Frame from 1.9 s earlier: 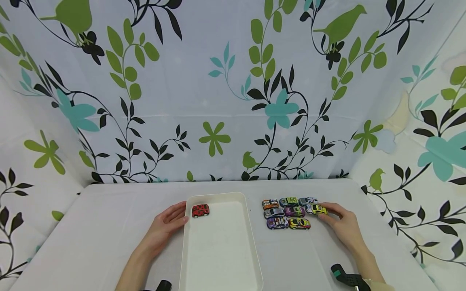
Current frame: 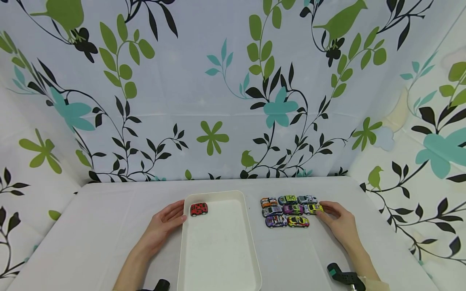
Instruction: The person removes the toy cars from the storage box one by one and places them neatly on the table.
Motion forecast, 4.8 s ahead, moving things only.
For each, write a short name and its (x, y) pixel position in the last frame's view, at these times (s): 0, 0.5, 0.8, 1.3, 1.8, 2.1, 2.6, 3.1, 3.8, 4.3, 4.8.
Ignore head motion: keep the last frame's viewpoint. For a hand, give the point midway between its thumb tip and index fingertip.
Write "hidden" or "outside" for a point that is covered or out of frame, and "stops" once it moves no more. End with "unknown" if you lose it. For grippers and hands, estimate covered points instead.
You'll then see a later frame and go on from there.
right hand: (314, 206) (315, 206) (317, 203) (290, 197) (261, 197) (242, 196) (216, 195) (204, 201) (199, 208) stops

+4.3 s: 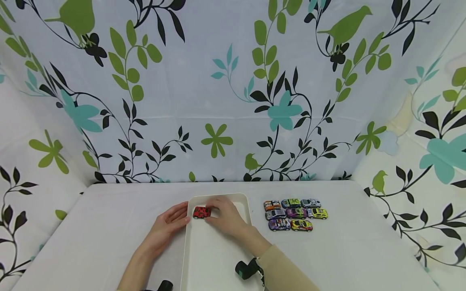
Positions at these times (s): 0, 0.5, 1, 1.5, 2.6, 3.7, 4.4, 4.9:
red toy car: (202, 213) (203, 213) (209, 212) (211, 211) (228, 201) (269, 206) (306, 214) (322, 222)
right hand: (202, 213) (203, 212) (209, 212) (212, 210) (228, 204) (269, 209) (306, 215) (322, 222)

